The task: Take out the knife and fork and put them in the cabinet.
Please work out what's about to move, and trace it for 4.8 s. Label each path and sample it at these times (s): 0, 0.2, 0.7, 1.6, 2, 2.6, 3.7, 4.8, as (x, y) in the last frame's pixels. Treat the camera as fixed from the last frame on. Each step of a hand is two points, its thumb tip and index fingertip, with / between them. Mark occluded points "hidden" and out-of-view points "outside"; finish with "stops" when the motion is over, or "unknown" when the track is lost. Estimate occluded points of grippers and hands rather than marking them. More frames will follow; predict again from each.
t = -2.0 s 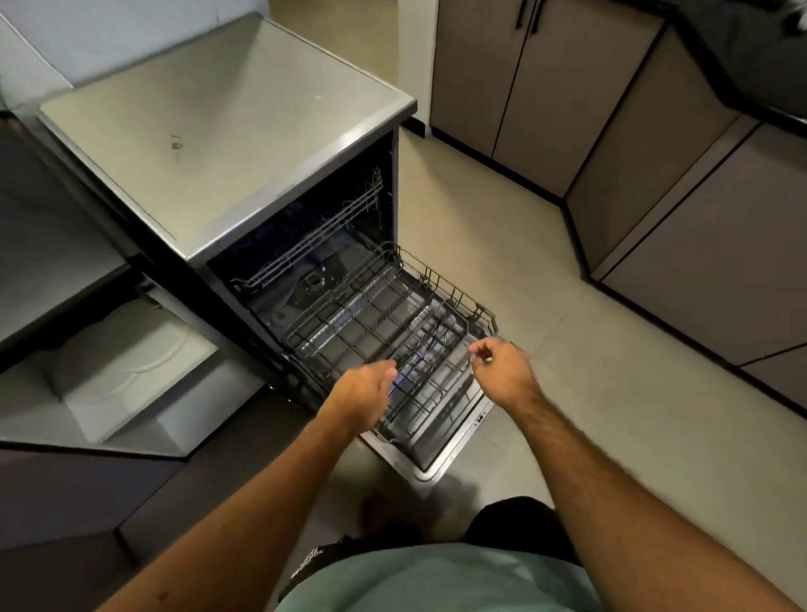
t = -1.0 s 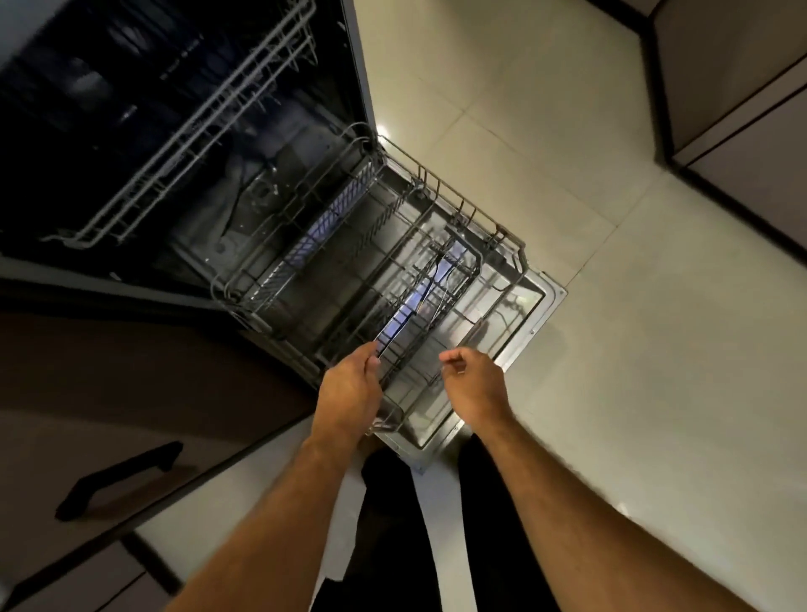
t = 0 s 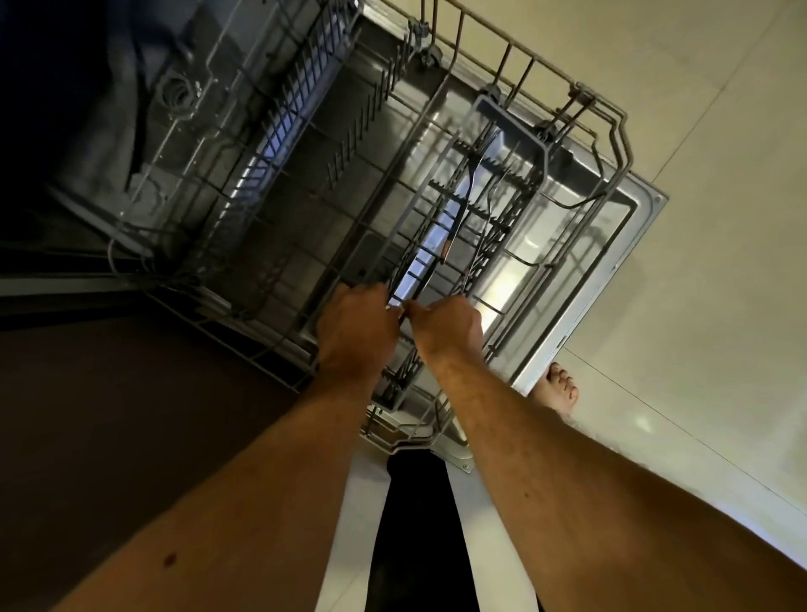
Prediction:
steel table knife: (382, 307) (382, 308) (360, 311) hidden hidden hidden hidden (29, 497)
steel table knife: (414, 307) (411, 306) (432, 309) hidden hidden hidden hidden (11, 465)
left hand: (395, 302)/(382, 300) (390, 302)/(380, 301) (360, 311)/(358, 316) unknown

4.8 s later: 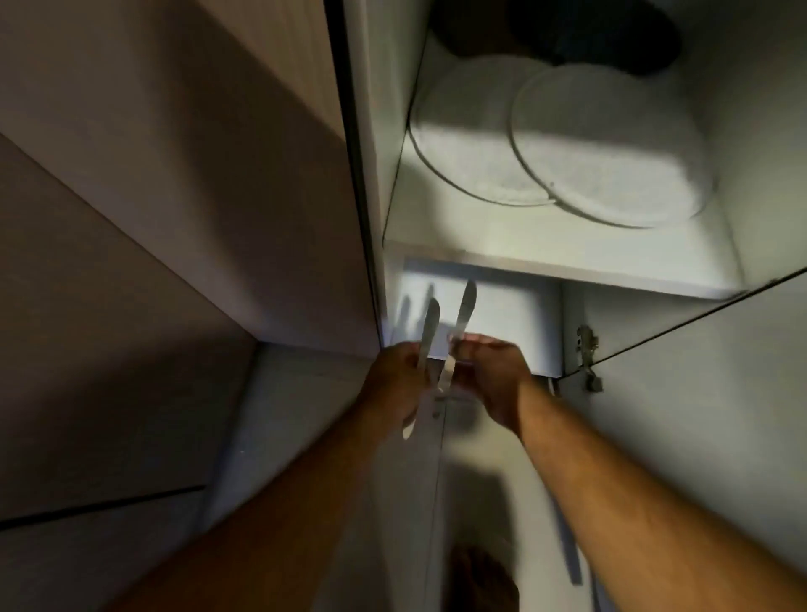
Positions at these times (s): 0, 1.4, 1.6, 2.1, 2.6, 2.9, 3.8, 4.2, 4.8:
steel table knife: (421, 365) (419, 281) (416, 280) (412, 285) stops
steel table knife: (456, 338) (441, 294) (440, 292) (437, 290) (430, 286) (429, 285) stops
left hand: (431, 361)/(440, 365) (425, 301)/(422, 290) (422, 302)/(417, 292) (422, 311)/(416, 303) (423, 337)/(421, 316) (421, 325)/(417, 308) (419, 336)/(414, 319) (423, 323)/(419, 302) (383, 465)/(391, 400)
right hand: (456, 350)/(445, 345) (442, 296)/(445, 299) (440, 292)/(443, 297) (436, 293)/(441, 291) (431, 285)/(436, 286) (432, 279)/(438, 288) (427, 289)/(422, 283) (429, 287)/(426, 285) (428, 440)/(430, 423)

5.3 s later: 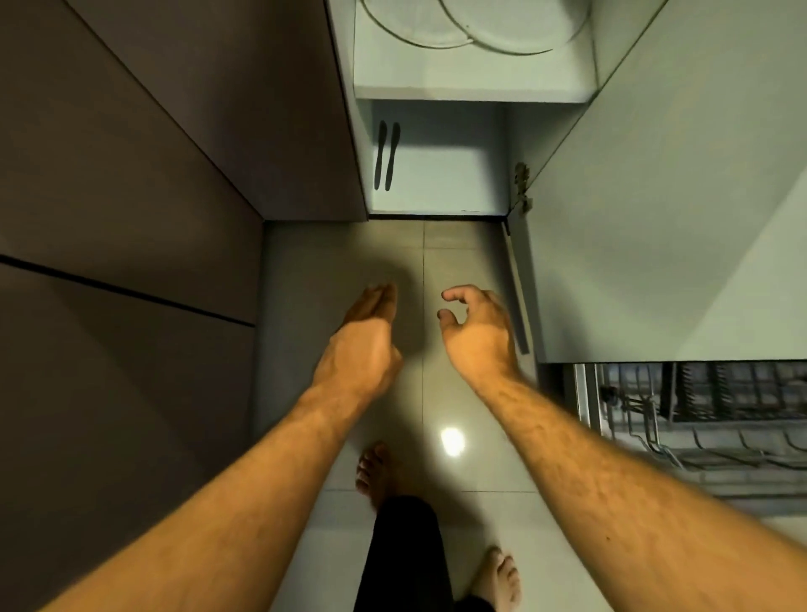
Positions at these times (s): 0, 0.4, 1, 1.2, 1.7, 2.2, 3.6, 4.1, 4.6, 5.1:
steel fork: hidden hidden hidden hidden hidden outside outside outside (761, 480) (662, 539)
steel fork: hidden hidden hidden hidden hidden outside outside outside (796, 505) (711, 594)
left hand: (383, 336)/(385, 275) (457, 420)/(466, 357) (723, 569)/(748, 502) outside outside outside outside outside (748, 464)/(739, 502) (645, 545)/(656, 563)
right hand: (446, 309)/(446, 292) (527, 405)/(525, 386) (756, 544)/(760, 521) outside outside outside outside outside (773, 495)/(751, 486) (680, 573)/(659, 562)

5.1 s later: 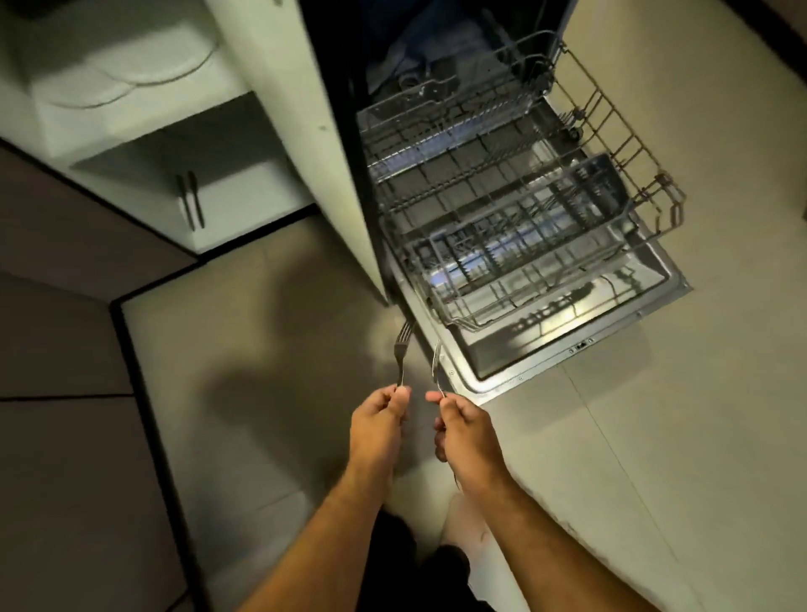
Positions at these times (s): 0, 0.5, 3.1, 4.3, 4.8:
steel fork: (400, 381) (249, 435) (262, 173) stops
steel fork: (443, 401) (305, 443) (270, 171) stops
left hand: (402, 394)/(412, 402) (253, 445)/(268, 434) (263, 189)/(265, 190) (220, 247)/(228, 229) (208, 278)/(216, 248)
right hand: (440, 402)/(416, 400) (315, 440)/(303, 424) (296, 284)/(308, 288) (263, 235)/(268, 214) (267, 256)/(268, 233)

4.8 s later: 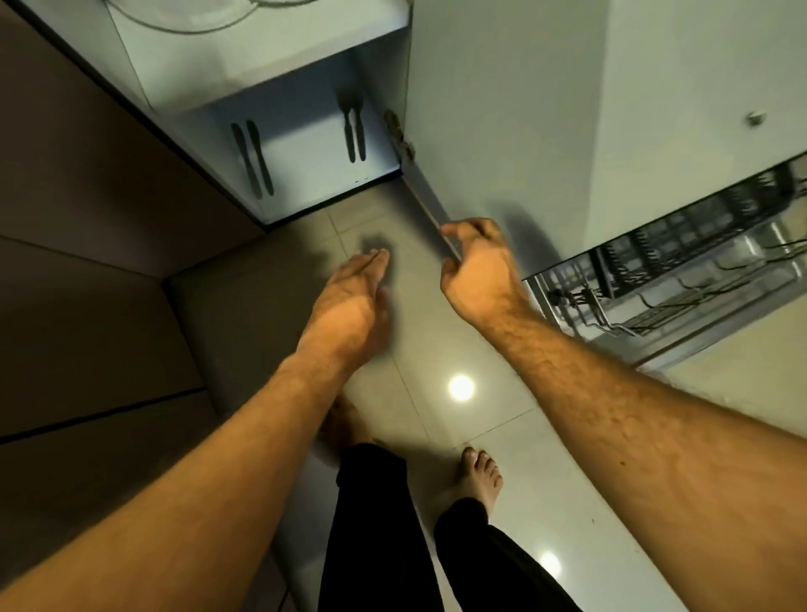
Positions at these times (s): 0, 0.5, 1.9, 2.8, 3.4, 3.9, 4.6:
brown cabinet door with white inside and black handle: (580, 126) (580, 126) outside outside outside outside outside
left hand: (384, 282)/(384, 242) (525, 286)/(523, 195) unknown
right hand: (452, 257)/(447, 225) (643, 245)/(630, 175) unknown

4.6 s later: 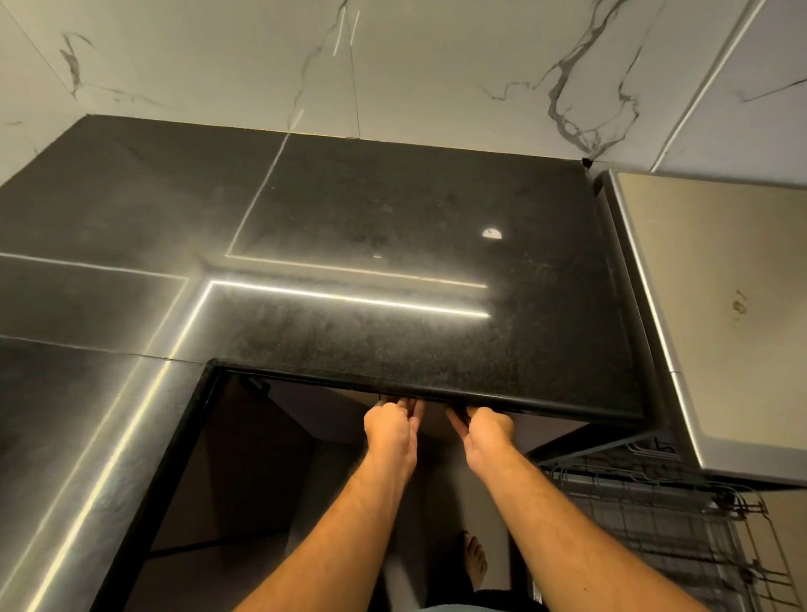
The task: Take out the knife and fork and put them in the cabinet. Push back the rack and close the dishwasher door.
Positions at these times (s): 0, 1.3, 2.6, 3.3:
brown cabinet door with white inside and black handle: (485, 423) (464, 432) stops
left hand: (404, 415)/(397, 392) (438, 541)/(447, 524) outside outside
right hand: (465, 414)/(467, 398) (488, 554)/(488, 538) outside outside

